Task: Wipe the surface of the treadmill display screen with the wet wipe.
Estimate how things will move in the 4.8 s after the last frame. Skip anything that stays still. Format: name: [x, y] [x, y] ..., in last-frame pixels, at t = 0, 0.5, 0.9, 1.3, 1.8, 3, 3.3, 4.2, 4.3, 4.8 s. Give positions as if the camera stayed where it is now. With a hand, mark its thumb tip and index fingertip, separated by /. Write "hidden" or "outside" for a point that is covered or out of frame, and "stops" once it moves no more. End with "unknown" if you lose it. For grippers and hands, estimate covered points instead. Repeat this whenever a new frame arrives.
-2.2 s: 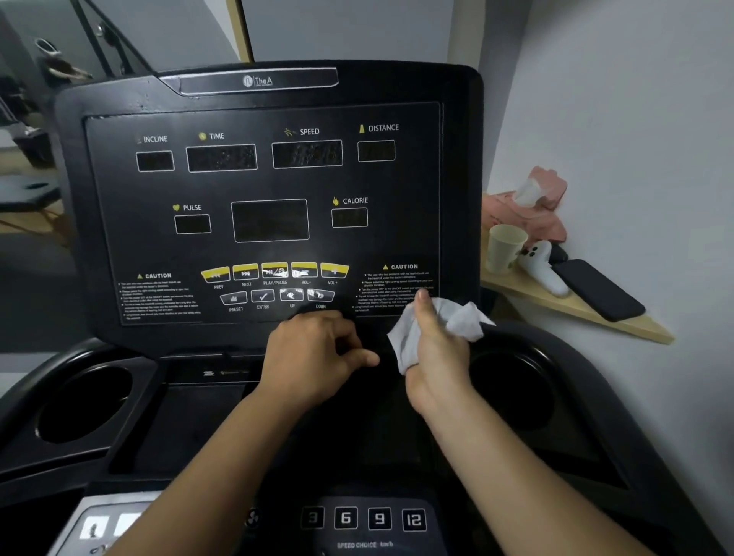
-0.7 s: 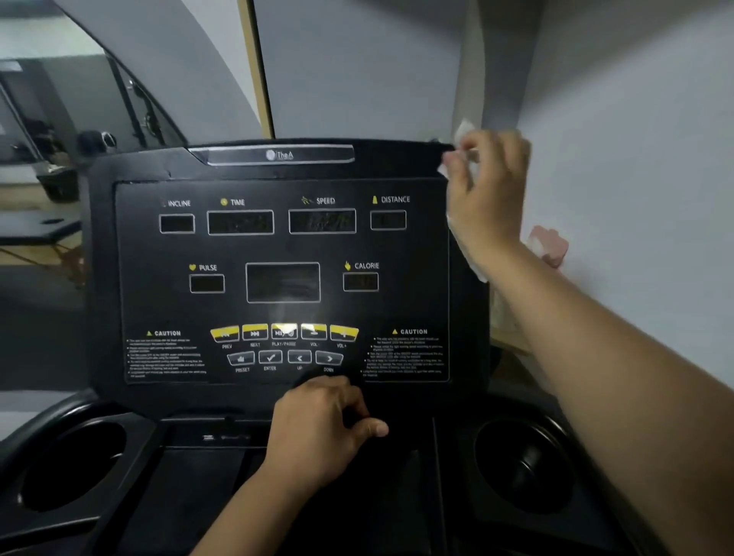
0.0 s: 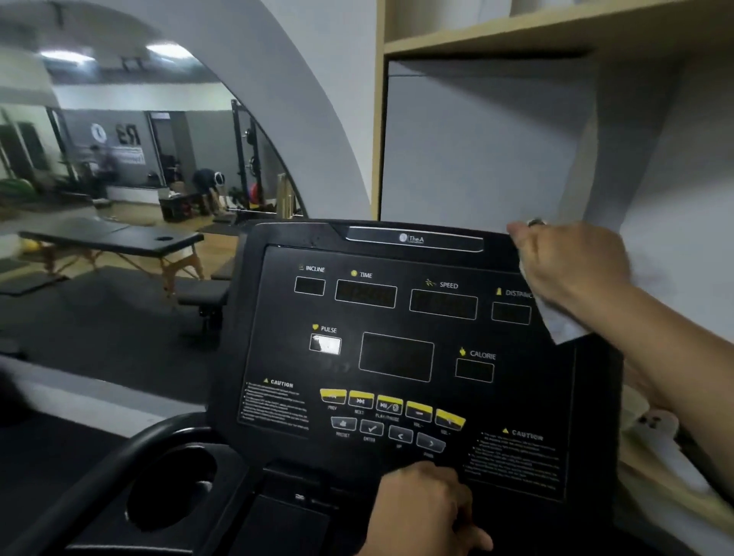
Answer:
white wet wipe: [557, 314] [359, 243] [290, 246] [481, 291] [550, 406] [558, 520] outside [446, 533] [415, 509] [398, 521]
left hand: [501, 548]/[473, 519] [317, 391]/[319, 389] [242, 381]/[251, 363] [385, 389]/[391, 377] outside/[488, 555] [538, 529]/[520, 519] outside/[532, 507] [432, 506]/[441, 510] [399, 470]/[412, 480] [364, 462]/[377, 452]
right hand: [513, 228]/[519, 241] [253, 216]/[297, 225] [200, 230]/[238, 242] [429, 211]/[462, 248] [612, 342]/[619, 339] [591, 479]/[574, 473] [624, 533]/[555, 501] [484, 487]/[464, 470] [469, 496]/[468, 468] [436, 502]/[440, 452]

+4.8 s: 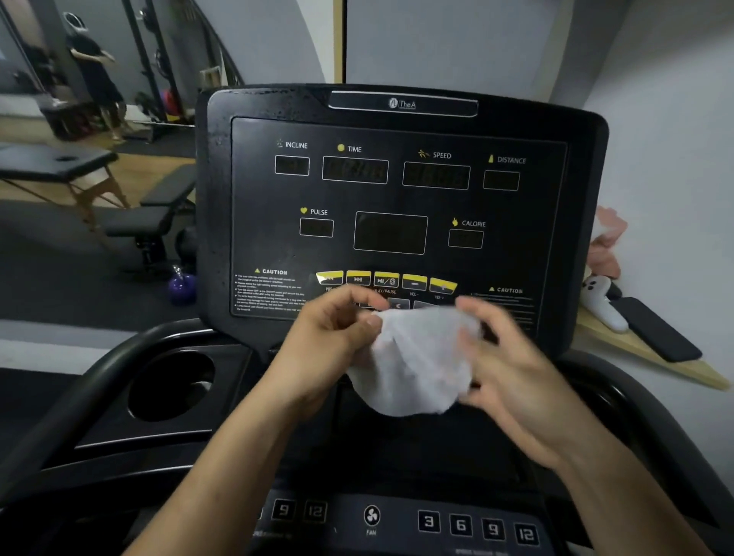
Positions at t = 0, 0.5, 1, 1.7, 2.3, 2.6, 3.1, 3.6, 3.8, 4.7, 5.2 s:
white wet wipe: [415, 360] [432, 364] [465, 111] [430, 102] [400, 94] [336, 150] [239, 236] [241, 275] [238, 107] [249, 243] [228, 179]
left hand: [376, 323]/[390, 310] [399, 321]/[400, 308] [431, 26]/[416, 23] [238, 1]/[265, 53] outside/[260, 57] [172, 6]/[226, 29] [164, 209]/[224, 221] [151, 177]/[174, 180] [176, 183]/[221, 191] [177, 210]/[223, 218] [166, 211]/[215, 217]
right hand: [451, 336]/[448, 301] [472, 351]/[468, 318] [499, 35]/[509, 21] [211, 96]/[219, 68] [400, 85]/[427, 103] [190, 90]/[223, 92] [225, 265]/[195, 241] [235, 309]/[213, 292] [237, 116]/[222, 72] [238, 315]/[219, 280] [201, 255]/[196, 198]

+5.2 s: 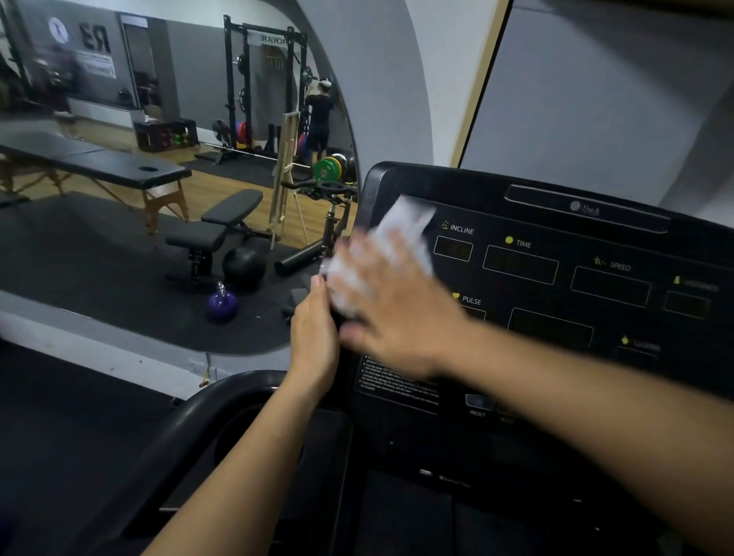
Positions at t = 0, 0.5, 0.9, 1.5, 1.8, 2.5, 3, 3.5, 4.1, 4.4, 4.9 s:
white wet wipe: [384, 250] [396, 183] [373, 182] [651, 221] [655, 222] [372, 341] [363, 312] [360, 202] [361, 221] [334, 350] [336, 365]
left hand: [314, 271]/[352, 281] [310, 281]/[342, 282] [336, 289]/[350, 293] [347, 284]/[342, 309] [348, 286]/[348, 305] [279, 299]/[313, 297] [285, 290]/[328, 301] [244, 358]/[273, 366] [296, 349]/[313, 352] [297, 350]/[305, 359] [310, 384]/[317, 386]
right hand: [343, 324]/[343, 261] [397, 197]/[401, 143] [370, 173]/[386, 172] [655, 220]/[678, 227] [655, 217]/[668, 220] [370, 397]/[342, 355] [352, 366]/[330, 316] [325, 280]/[337, 262] [347, 190]/[376, 186] [334, 410]/[339, 396] [330, 424]/[324, 431]

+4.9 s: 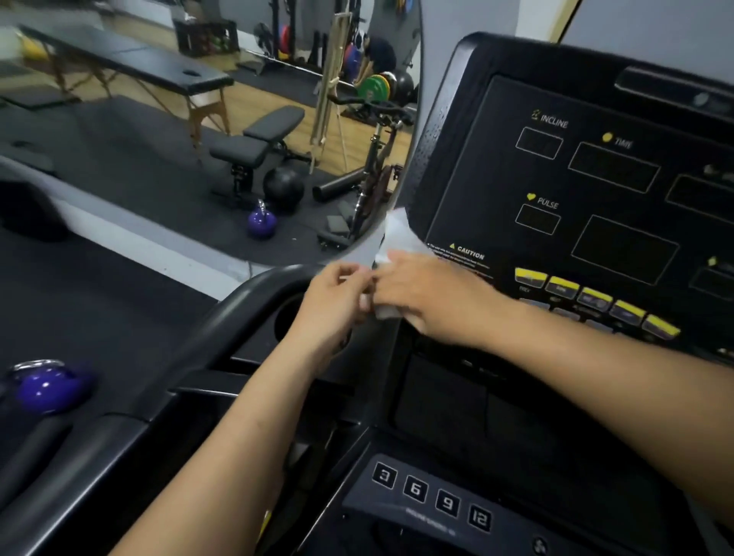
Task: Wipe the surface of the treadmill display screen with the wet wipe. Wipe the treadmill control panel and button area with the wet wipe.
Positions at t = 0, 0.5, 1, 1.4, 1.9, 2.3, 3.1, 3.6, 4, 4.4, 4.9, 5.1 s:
white wet wipe: [396, 254] [412, 362] [468, 375] [477, 402] [477, 376] [489, 388] [426, 414] [414, 356] [391, 389] [409, 340] [404, 334] [400, 390]
left hand: [368, 270]/[375, 273] [407, 293]/[417, 313] [472, 337]/[455, 356] [476, 388]/[472, 363] [473, 349]/[447, 334] [471, 344]/[452, 335] [398, 352]/[403, 338] [424, 358]/[410, 353] [406, 420]/[412, 377] [413, 346]/[404, 359] [411, 350]/[402, 339] [391, 402]/[404, 350]
right hand: [386, 306]/[377, 314] [402, 408]/[415, 337] [499, 345]/[457, 345] [517, 338]/[451, 357] [508, 362]/[509, 333] [525, 363]/[524, 331] [456, 396]/[466, 396] [459, 397]/[454, 380] [463, 395]/[465, 382] [465, 397]/[463, 384] [466, 395]/[461, 385] [476, 392]/[474, 383]

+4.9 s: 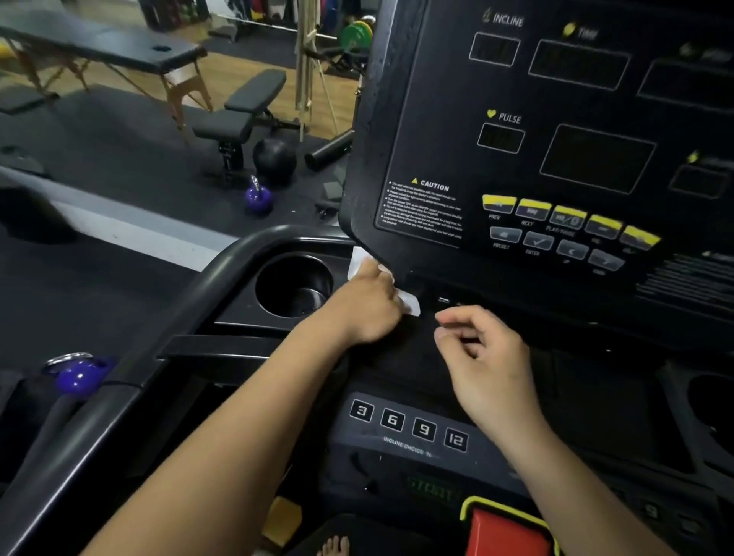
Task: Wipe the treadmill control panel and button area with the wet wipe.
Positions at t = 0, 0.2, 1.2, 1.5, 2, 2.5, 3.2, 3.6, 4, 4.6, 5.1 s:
white wet wipe: [383, 281] [378, 333] [682, 364] [599, 331] [405, 285] [415, 347] [410, 350] [422, 370] [417, 357] [378, 346] [414, 322]
left hand: [390, 295]/[382, 286] [368, 345]/[379, 294] [630, 373]/[642, 370] [540, 336]/[564, 330] [405, 290]/[407, 295] [402, 299]/[432, 330] [432, 337]/[413, 264] [415, 364]/[408, 344] [399, 344]/[388, 308] [351, 306]/[361, 310] [349, 303]/[363, 313]
right hand: [440, 329]/[433, 320] [449, 325]/[444, 316] outside outside [483, 346]/[490, 304] [431, 280]/[412, 290] [449, 346]/[441, 313] [424, 390]/[436, 348] [450, 354]/[461, 341] [387, 347]/[373, 354] [355, 387]/[382, 327]

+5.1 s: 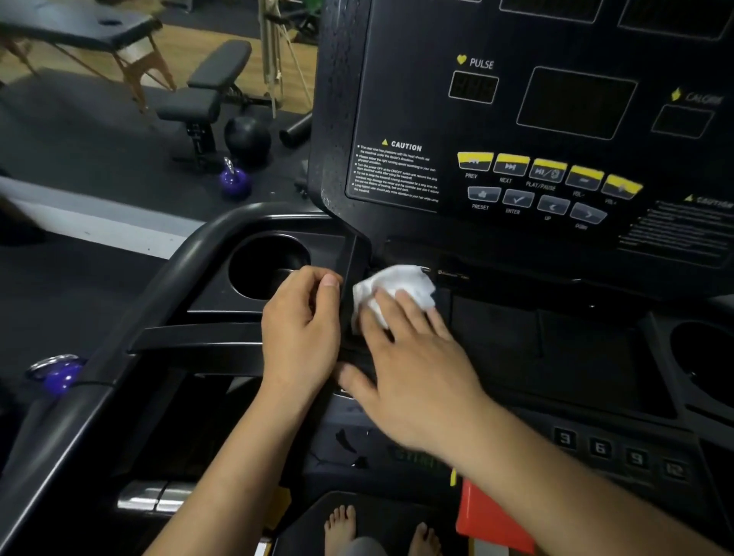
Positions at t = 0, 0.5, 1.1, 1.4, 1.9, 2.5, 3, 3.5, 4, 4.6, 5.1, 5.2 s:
white wet wipe: [393, 293] [389, 293] [381, 292] [437, 305] [472, 326] [547, 367] [615, 348] [594, 326] [607, 337] [591, 340] [561, 341] [558, 362]
left hand: [324, 279]/[340, 289] [311, 271]/[339, 287] [313, 269]/[340, 290] [319, 267]/[342, 286] [415, 290]/[419, 290] [418, 307]/[442, 303] [431, 310]/[449, 308] [438, 311]/[450, 311] [439, 312]/[450, 312] [439, 308]/[450, 310] [445, 324]/[446, 331] [445, 329]/[443, 334]
right hand: [335, 365]/[362, 301] [345, 334]/[362, 314] [339, 352]/[349, 301] [410, 347]/[412, 296] [423, 367]/[445, 313] [534, 399]/[522, 383] [596, 376]/[594, 362] [554, 347]/[578, 345] [568, 362]/[589, 330] [537, 360]/[580, 347] [525, 373]/[534, 325] [516, 402]/[519, 348]

